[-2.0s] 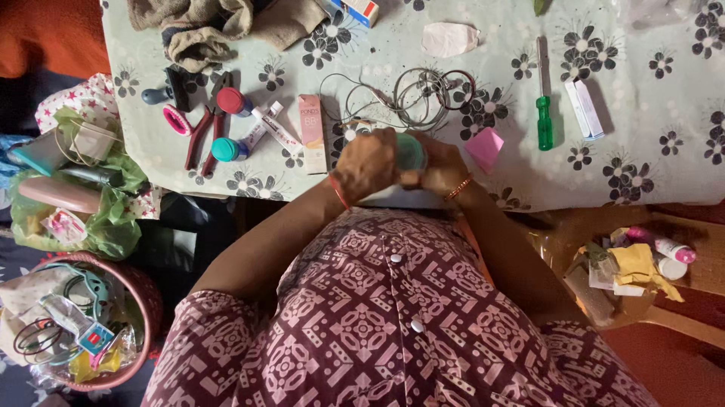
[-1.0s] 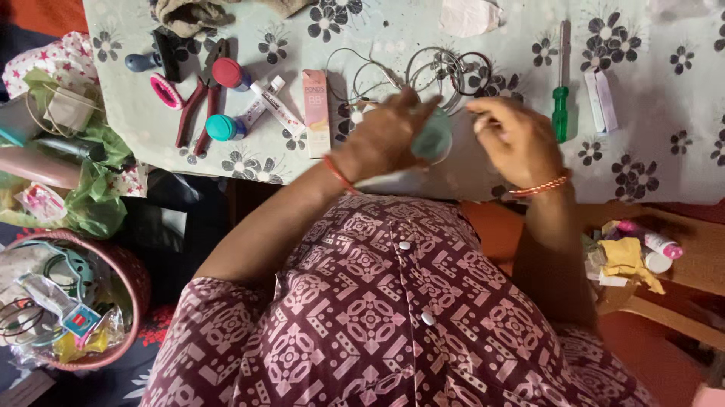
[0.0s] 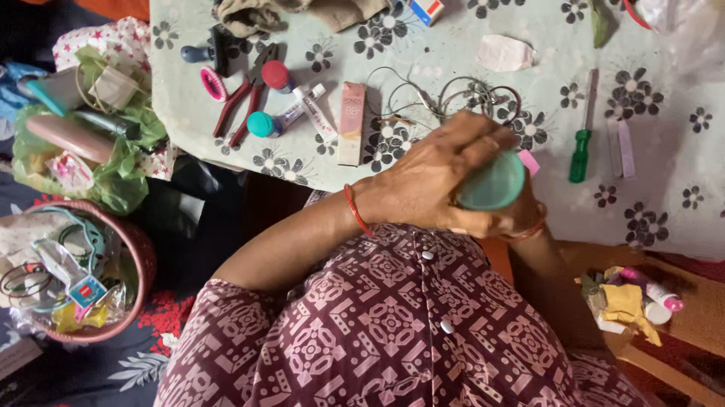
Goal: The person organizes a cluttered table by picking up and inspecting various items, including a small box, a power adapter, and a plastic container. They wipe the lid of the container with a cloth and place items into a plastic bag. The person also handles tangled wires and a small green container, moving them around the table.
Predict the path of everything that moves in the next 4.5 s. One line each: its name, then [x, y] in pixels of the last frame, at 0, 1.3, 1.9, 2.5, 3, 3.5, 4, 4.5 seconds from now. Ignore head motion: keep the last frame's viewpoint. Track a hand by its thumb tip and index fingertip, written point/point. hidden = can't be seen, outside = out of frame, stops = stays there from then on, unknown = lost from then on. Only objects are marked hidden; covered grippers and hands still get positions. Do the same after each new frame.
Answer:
round green lid: [491, 181] [283, 144] [4, 19] [127, 10] [110, 3] outside stops
small round plastic container: [492, 194] [280, 154] [17, 24] [137, 19] [123, 13] [112, 4] stops
clear plastic bag: [691, 32] [691, 32] [691, 32] [691, 32] [691, 32] [691, 32] [691, 32] outside
left hand: [498, 220]/[509, 139] [280, 184]/[254, 90] [31, 25]/outside [152, 22]/outside outside [169, 51]/[163, 33] [316, 111]/[319, 100] [357, 133]/[359, 122]
right hand: [481, 192]/[468, 139] [265, 186]/[270, 105] [343, 104]/[344, 73] [371, 126]/[380, 102] [397, 121]/[403, 96] [475, 118]/[485, 95] [640, 81]/[711, 74] [711, 38]/[706, 44]

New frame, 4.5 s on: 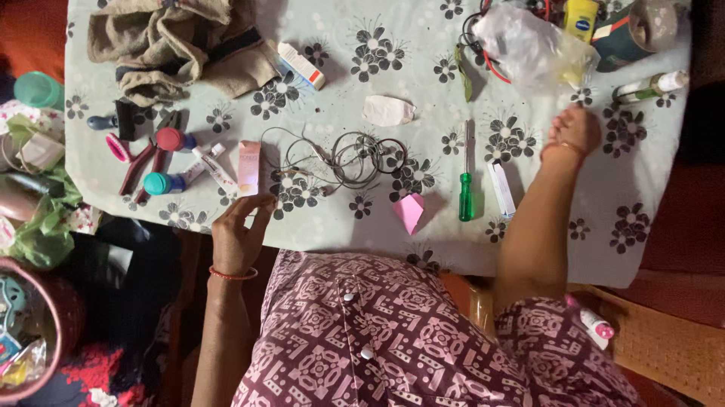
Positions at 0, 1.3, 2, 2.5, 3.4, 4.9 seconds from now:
clear plastic bag: [532, 51] [406, 176] [257, 238] [218, 259] [268, 237] [262, 183]
white paper scrap: [387, 110] [387, 110] [380, 114] [403, 119] [420, 203] [530, 208]
slim white and blue box: [502, 189] [502, 189] [502, 189] [502, 189] [502, 189] [334, 193]
left hand: [268, 206]/[269, 196] [372, 208]/[356, 145] [222, 209]/[231, 204] [198, 215]/[203, 216] [274, 203]/[278, 199] [324, 162]/[333, 160]
right hand: [572, 103]/[571, 107] [436, 170]/[433, 172] [394, 130]/[397, 113] [417, 119]/[420, 112] [440, 203]/[445, 201] [354, 176]/[351, 144]

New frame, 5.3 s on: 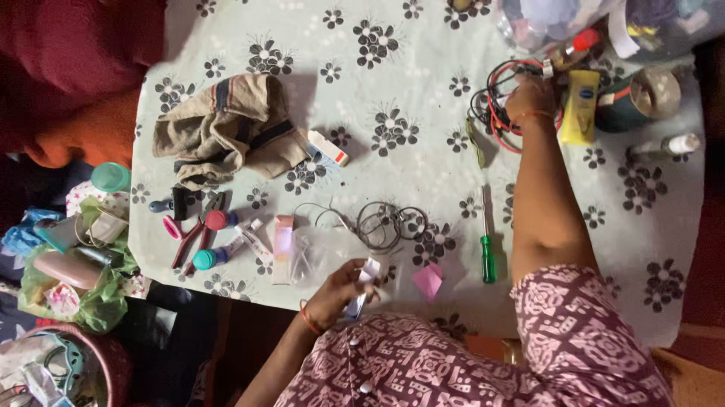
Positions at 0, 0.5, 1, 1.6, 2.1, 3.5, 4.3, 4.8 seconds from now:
slim white and blue box: [361, 288] [357, 270] [374, 225] [370, 261] [363, 272] [348, 308] [344, 320] [353, 309]
small flat white item: [510, 115] [501, 118] [447, 188] [392, 277] hidden hidden hidden hidden
left hand: [367, 283]/[373, 262] [360, 275]/[363, 256] [373, 249]/[381, 227] [375, 285]/[379, 251] [362, 297]/[380, 267] [345, 279]/[369, 289] [346, 283]/[361, 290] [351, 282]/[361, 276]
right hand: [509, 94]/[512, 83] [498, 121]/[503, 109] [456, 195]/[454, 185] [383, 268]/[392, 255] [389, 261]/[385, 246] [369, 304]/[370, 285] [357, 300]/[354, 291] [364, 299]/[372, 286]

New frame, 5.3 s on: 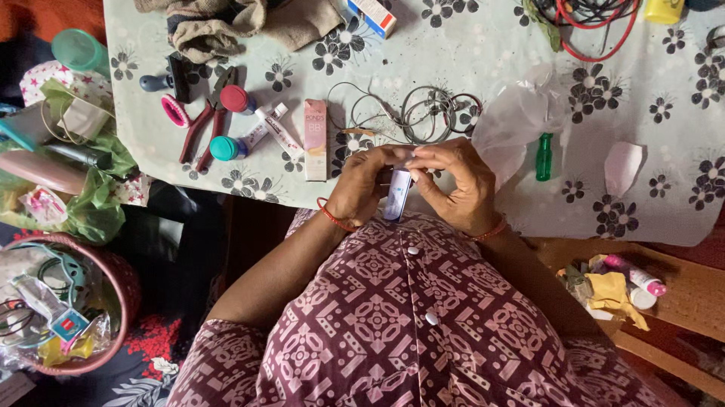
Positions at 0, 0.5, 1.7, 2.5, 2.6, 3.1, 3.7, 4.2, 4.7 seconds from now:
slim white and blue box: [398, 193] [399, 194] [395, 189] [391, 191] [395, 191] [669, 105] [667, 117] [628, 113] [630, 119]
left hand: [395, 159]/[408, 156] [409, 172]/[418, 165] [399, 172]/[407, 162] [385, 174]/[391, 164] [384, 177]/[391, 165] [355, 154]/[362, 143] [361, 169]/[368, 164] [354, 173]/[360, 168] [352, 173]/[357, 169]
right hand: [414, 173]/[423, 154] [422, 165]/[423, 155] [418, 163]/[415, 155] [400, 176]/[403, 166] [399, 180]/[403, 165] [670, 114]/[703, 100] [643, 125]/[719, 111] [620, 118]/[633, 113] [554, 34]/[577, 9]

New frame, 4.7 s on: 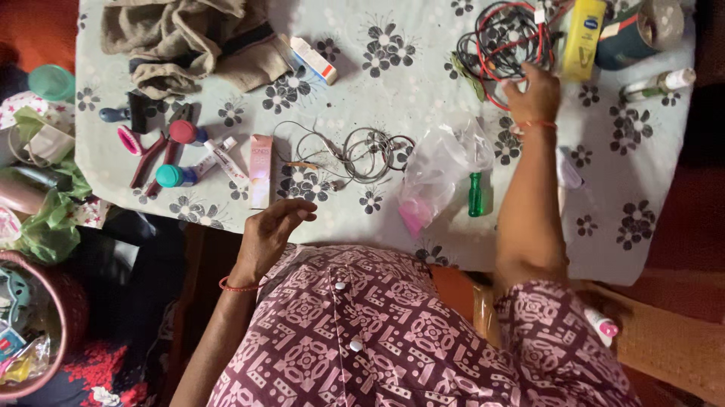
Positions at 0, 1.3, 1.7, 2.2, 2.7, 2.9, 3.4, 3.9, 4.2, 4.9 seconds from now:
bundle of red and black cables: [512, 45] [464, 84] [469, 95] [513, 73] [319, 164] [251, 199] [236, 90] [281, 128] [198, 149] [216, 98]
dried green leaf: [470, 77] [470, 77] [470, 77] [470, 77] [437, 99] [426, 106] [401, 123] [392, 127] stops
left hand: [302, 211]/[310, 207] [287, 189]/[297, 184] [288, 183]/[299, 180] [283, 170]/[290, 163] [371, 177]/[346, 87] [383, 160]/[390, 121] [243, 109]/[254, 124] [247, 156]/[274, 177] [276, 105]/[288, 118] [266, 113]/[286, 98]
right hand: [506, 85]/[525, 64] [457, 127]/[476, 108] [458, 130]/[474, 119] [555, 85]/[562, 73] [465, 104]/[449, 104] [408, 117]/[402, 113] [455, 116]/[476, 81] [378, 170]/[372, 83] [380, 114]/[388, 104] [418, 145]/[450, 95]

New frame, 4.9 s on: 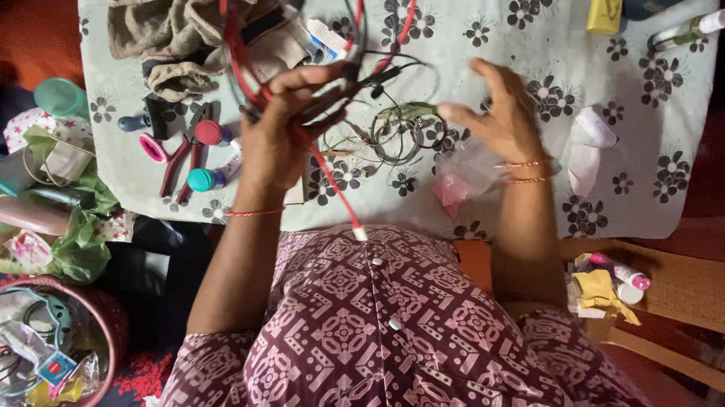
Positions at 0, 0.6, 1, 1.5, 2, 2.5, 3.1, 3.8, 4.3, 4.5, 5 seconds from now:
clear plastic bag: [476, 172] [411, 148] [361, 156] [361, 156] [361, 156] [349, 153] [449, 78] [324, 93] [238, 58] stops
bundle of red and black cables: [306, 57] [223, 40] [208, 48] [207, 45] [201, 34] [313, 89] [255, 69] [130, 100] [85, 161] [98, 165] [65, 163]
beige cloth with dark stripes: [193, 40] [193, 40] [193, 40] [193, 40] [193, 40] [193, 40] [193, 40] [193, 40] [193, 40] outside outside
left hand: [301, 95]/[321, 76] [252, 91]/[266, 79] [237, 110]/[246, 94] [235, 116]/[239, 99] [232, 118]/[236, 102] [310, 122]/[320, 111] [256, 111]/[264, 101] [137, 148]/[142, 132] [79, 228]/[83, 205] [93, 230]/[95, 210] [69, 224]/[69, 205]
right hand: [447, 116]/[476, 61] [459, 153]/[456, 142] [431, 132]/[449, 99] [477, 110]/[487, 100] [473, 76]/[473, 77] [349, 202]/[332, 155] [461, 98]/[463, 86] [366, 119]/[364, 92] [228, 35]/outside [225, 44]/outside outside

